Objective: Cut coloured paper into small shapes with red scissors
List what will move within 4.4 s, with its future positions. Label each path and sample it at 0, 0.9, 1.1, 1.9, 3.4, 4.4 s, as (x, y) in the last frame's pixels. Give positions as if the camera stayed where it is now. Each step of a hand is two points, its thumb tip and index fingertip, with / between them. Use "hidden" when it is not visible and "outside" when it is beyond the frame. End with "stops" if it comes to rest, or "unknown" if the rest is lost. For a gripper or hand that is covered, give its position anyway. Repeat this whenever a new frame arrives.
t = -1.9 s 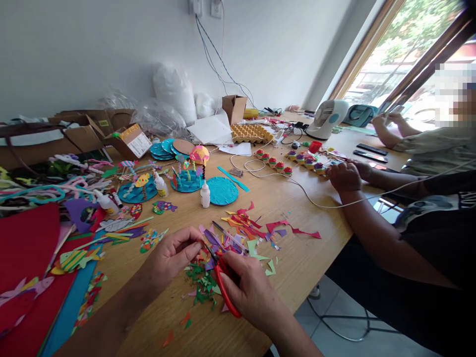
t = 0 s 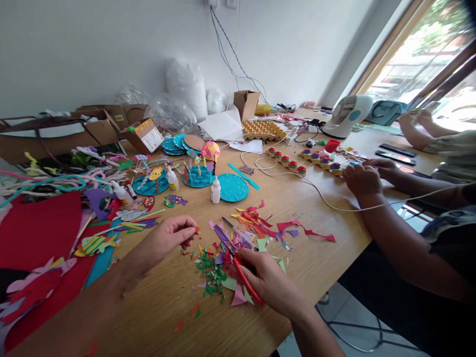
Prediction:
red-handled scissors: (242, 271) (250, 265) (251, 260) (288, 266) (283, 202) (280, 212)
small orange paper piece: (196, 230) (157, 230) (159, 230) hidden hidden hidden
left hand: (199, 230)/(197, 236) (154, 233)/(152, 240) (157, 237)/(156, 243) (175, 306)/(178, 319) (237, 306)/(248, 321) (207, 299)/(212, 311)
right hand: (234, 261)/(243, 276) (242, 257)/(248, 270) (242, 255)/(252, 269) (275, 255)/(278, 269) (280, 210)/(279, 206) (282, 217)/(279, 212)

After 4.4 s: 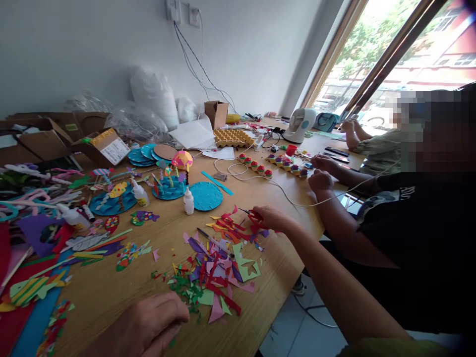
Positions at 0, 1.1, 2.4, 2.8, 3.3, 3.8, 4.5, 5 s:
red-handled scissors: (253, 215) (180, 254) (156, 345) (162, 349) outside outside (162, 330) (149, 293)
long red paper strip: hidden (177, 269) (127, 284) (137, 302) (155, 323) (129, 327) (120, 322) (133, 314)
left hand: (179, 325)/(185, 337) (176, 270)/(178, 276) (119, 298)/(120, 318) (136, 309)/(132, 328) (158, 318)/(156, 327) (131, 317)/(124, 322) (126, 315)/(116, 327) (138, 314)/(137, 323)
right hand: (254, 220)/(252, 215) (187, 259)/(190, 257) (144, 338)/(162, 343) (150, 336)/(168, 346) (171, 344)/outside (157, 351)/outside (141, 334)/(160, 330) (131, 314)/(145, 294)

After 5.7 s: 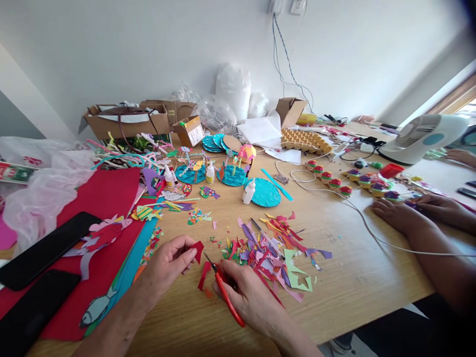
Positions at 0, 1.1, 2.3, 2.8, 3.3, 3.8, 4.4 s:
red-handled scissors: (225, 292) (215, 328) (220, 316) stops
long red paper strip: (198, 250) (197, 263) (201, 265) (208, 264) (231, 236) (284, 219) (281, 223)
left hand: (199, 249)/(196, 260) (200, 268)/(208, 268) (201, 267)/(205, 273) (209, 269)/(218, 263) (243, 241)/(241, 240) (273, 230)/(276, 219) (215, 235)/(217, 224)
right hand: (215, 280)/(225, 292) (221, 324)/(222, 318) (226, 285)/(223, 290) (219, 266)/(217, 270) (232, 248)/(226, 233) (289, 220)/(279, 216) (288, 239)/(285, 243)

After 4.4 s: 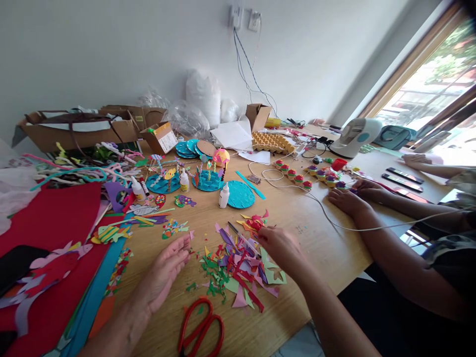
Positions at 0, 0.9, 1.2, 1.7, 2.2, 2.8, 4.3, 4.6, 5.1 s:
red-handled scissors: (198, 332) (198, 332) (198, 332) (198, 332) (198, 332) (198, 332) (118, 327) (114, 318) (143, 317)
pen with dark cap: (234, 229) (217, 208) (217, 209) (220, 212) stops
pile of coloured paper scraps: (239, 266) (239, 266) (239, 266) (253, 260) (257, 256) stops
left hand: (190, 247)/(192, 235) (187, 261)/(187, 245) (182, 267)/(190, 246) (202, 281)/(219, 258) (184, 272)/(200, 266) (176, 270)/(187, 272) (133, 265)/(139, 249) (123, 264)/(130, 249) (150, 270)/(154, 258)
right hand: (262, 237)/(260, 241) (225, 221)/(226, 215) (217, 230)/(216, 224) (221, 270)/(212, 256) (226, 286)/(212, 273) (208, 305)/(196, 284) (210, 348)/(193, 315) (213, 331)/(201, 295) (229, 281)/(222, 276)

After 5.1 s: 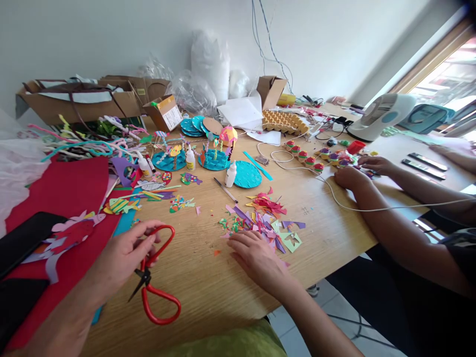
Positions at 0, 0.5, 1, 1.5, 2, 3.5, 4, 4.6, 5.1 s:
red-handled scissors: (155, 276) (190, 291) (192, 294) (192, 294) (185, 299) (247, 222) (254, 218) (252, 255) (251, 253)
small orange paper scrap: (216, 253) (218, 250) (219, 248) (211, 241) (187, 218) (227, 222) (231, 219) (229, 211) (235, 218)
pile of coloured paper scraps: (262, 230) (272, 230) stops
left hand: (159, 238)/(163, 228) (190, 254)/(198, 248) (195, 252)/(203, 255) (205, 240)/(207, 247) (189, 221)/(186, 224) (226, 226)/(225, 230) (230, 220)/(230, 226) (232, 213)/(228, 218) (238, 219)/(235, 223)
right hand: (233, 252)/(226, 248) (219, 254)/(220, 254) (227, 249)/(224, 252) (220, 242)/(216, 247) (190, 299)/(194, 288) (227, 228)/(233, 223) (230, 220)/(239, 216) (240, 244)/(250, 257) (238, 240)/(247, 254)

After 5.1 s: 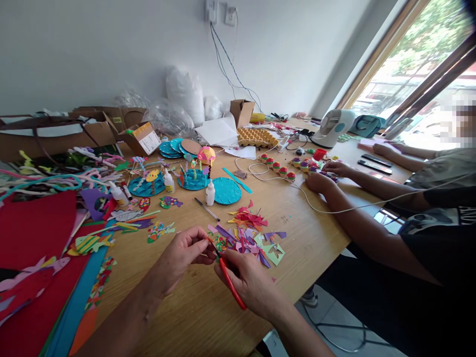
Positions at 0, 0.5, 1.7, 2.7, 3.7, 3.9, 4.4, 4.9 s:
red-handled scissors: (228, 277) (230, 274) (227, 241) (228, 235) (231, 254) (232, 265) (231, 268) (234, 269)
right hand: (218, 264)/(228, 278) (220, 262)/(232, 276) (219, 245)/(220, 241) (212, 240)/(218, 234) (219, 247)/(228, 254) (222, 257)/(233, 268) (221, 261)/(233, 273) (226, 260)/(241, 272)

